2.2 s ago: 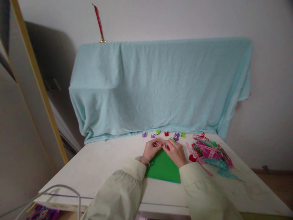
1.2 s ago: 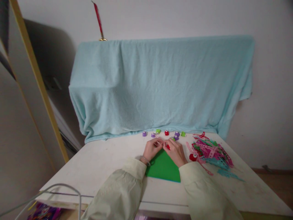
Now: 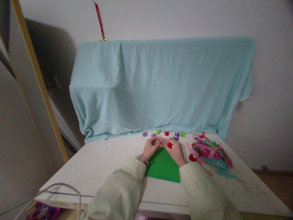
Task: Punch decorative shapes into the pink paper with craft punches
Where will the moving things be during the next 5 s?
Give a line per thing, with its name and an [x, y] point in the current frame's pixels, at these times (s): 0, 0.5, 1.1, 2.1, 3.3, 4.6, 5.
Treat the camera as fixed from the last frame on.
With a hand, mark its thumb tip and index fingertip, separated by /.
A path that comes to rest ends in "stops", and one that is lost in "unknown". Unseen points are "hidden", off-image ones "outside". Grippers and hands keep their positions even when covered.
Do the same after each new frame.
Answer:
pink paper square: [162, 141] [162, 142] [162, 143] [174, 127] [155, 132] [159, 134] [159, 135]
red craft punch: [170, 145] [170, 145] [170, 146] [185, 142] [170, 142] stops
left hand: [162, 141]/[162, 141] [162, 142]/[162, 142] [160, 141]/[161, 141] [168, 149]/[169, 137] [159, 137]/[162, 140] [159, 139]/[158, 148] [160, 139]/[159, 147]
right hand: [165, 143]/[163, 140] [166, 142]/[164, 143] [166, 143]/[165, 144] [182, 136]/[181, 134] [170, 138]/[167, 138] [163, 144]/[162, 144] [164, 142]/[163, 144]

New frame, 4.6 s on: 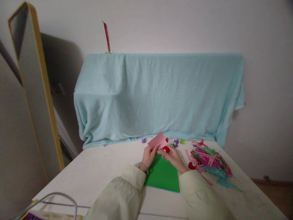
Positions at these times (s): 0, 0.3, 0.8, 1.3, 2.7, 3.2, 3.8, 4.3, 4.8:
pink paper square: [158, 141] [158, 142] [158, 145] hidden [159, 145] [161, 146] [158, 146] [159, 146] [160, 148]
right hand: [162, 151]/[161, 151] [163, 149]/[162, 151] [164, 149]/[163, 151] [164, 150]/[164, 151] [162, 153]/[163, 153] [163, 151]/[163, 153] [163, 151]/[164, 154] [163, 151]/[164, 156] [163, 151]/[165, 157]

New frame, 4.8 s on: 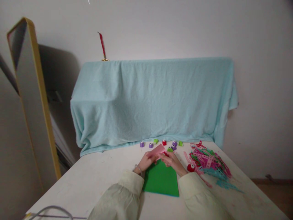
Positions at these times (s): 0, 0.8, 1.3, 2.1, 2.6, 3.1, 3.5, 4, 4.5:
red craft punch: [165, 154] [166, 153] hidden hidden hidden [165, 152] [173, 150] stops
left hand: [159, 155]/[159, 160] [160, 155]/[161, 160] [158, 152]/[162, 161] [159, 153]/[160, 158] [159, 153]/[160, 156] [156, 156]/[160, 157] [157, 153]/[158, 157] [159, 152]/[160, 154] [154, 148]/[148, 142]
right hand: [161, 154]/[163, 160] [163, 153]/[164, 160] [162, 154]/[164, 161] [161, 153]/[162, 159] [161, 153]/[163, 158] [163, 152]/[164, 155] [173, 146]/[172, 151] [165, 151]/[164, 150] [167, 149]/[166, 148]

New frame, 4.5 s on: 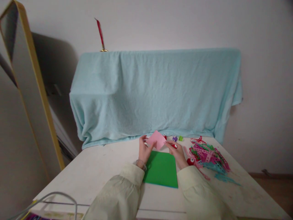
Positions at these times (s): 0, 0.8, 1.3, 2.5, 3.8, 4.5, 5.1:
red craft punch: [174, 146] [169, 149] [168, 150] [170, 148] [175, 146] [173, 149] [174, 149]
left hand: [155, 142]/[149, 137] [161, 148]/[162, 147] [161, 148]/[160, 148] [160, 148]/[160, 147] [154, 141]/[158, 146] [160, 146]/[162, 148] [157, 145]/[159, 148]
right hand: [167, 144]/[166, 143] [164, 148]/[163, 146] [164, 148]/[162, 147] [163, 148]/[163, 148] [169, 143]/[168, 146] [167, 144]/[168, 146] [170, 142]/[169, 142]

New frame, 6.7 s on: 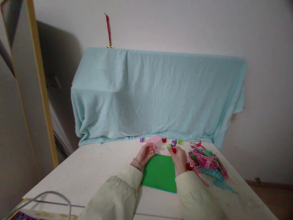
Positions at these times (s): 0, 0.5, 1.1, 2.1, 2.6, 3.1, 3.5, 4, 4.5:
pink paper square: [154, 141] [159, 142] [158, 140] [149, 137] [148, 136] [154, 141] [152, 140] [152, 141] [156, 144]
red craft punch: [190, 166] [190, 166] [190, 166] [190, 166] [189, 167] [181, 137] [170, 145] [164, 146] [163, 147]
left hand: [153, 144]/[155, 147] [159, 148]/[159, 154] [157, 147]/[158, 153] [151, 143]/[153, 149] [152, 143]/[154, 146] [158, 147]/[160, 152] [156, 145]/[159, 146] [157, 146]/[158, 150] [158, 147]/[159, 154]
right hand: [170, 149]/[173, 149] [172, 148]/[174, 148] [169, 149]/[168, 143] [169, 150]/[166, 142] [191, 165]/[191, 164] [179, 140]/[186, 134] [169, 146]/[170, 143] [165, 148]/[164, 145] [162, 151]/[163, 144]

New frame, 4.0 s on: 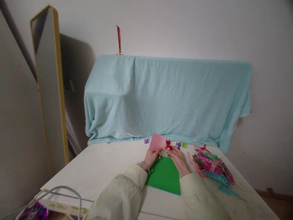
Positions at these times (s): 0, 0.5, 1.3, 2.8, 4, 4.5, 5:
pink paper square: [157, 142] [160, 145] [161, 148] [162, 146] [162, 150] [163, 151] [163, 148]
red craft punch: [169, 148] [167, 148] [168, 149] [167, 150] [166, 154] [167, 154] hidden
left hand: [161, 147]/[163, 152] [162, 149]/[163, 155] [164, 153]/[165, 158] [163, 149]/[163, 157] [162, 153]/[162, 159] [162, 155]/[162, 160] [166, 153]/[165, 161]
right hand: [169, 150]/[168, 146] [167, 152]/[167, 146] [167, 152]/[168, 147] [167, 153]/[168, 150] [164, 158]/[164, 158] [164, 156]/[166, 160] [166, 154]/[168, 163]

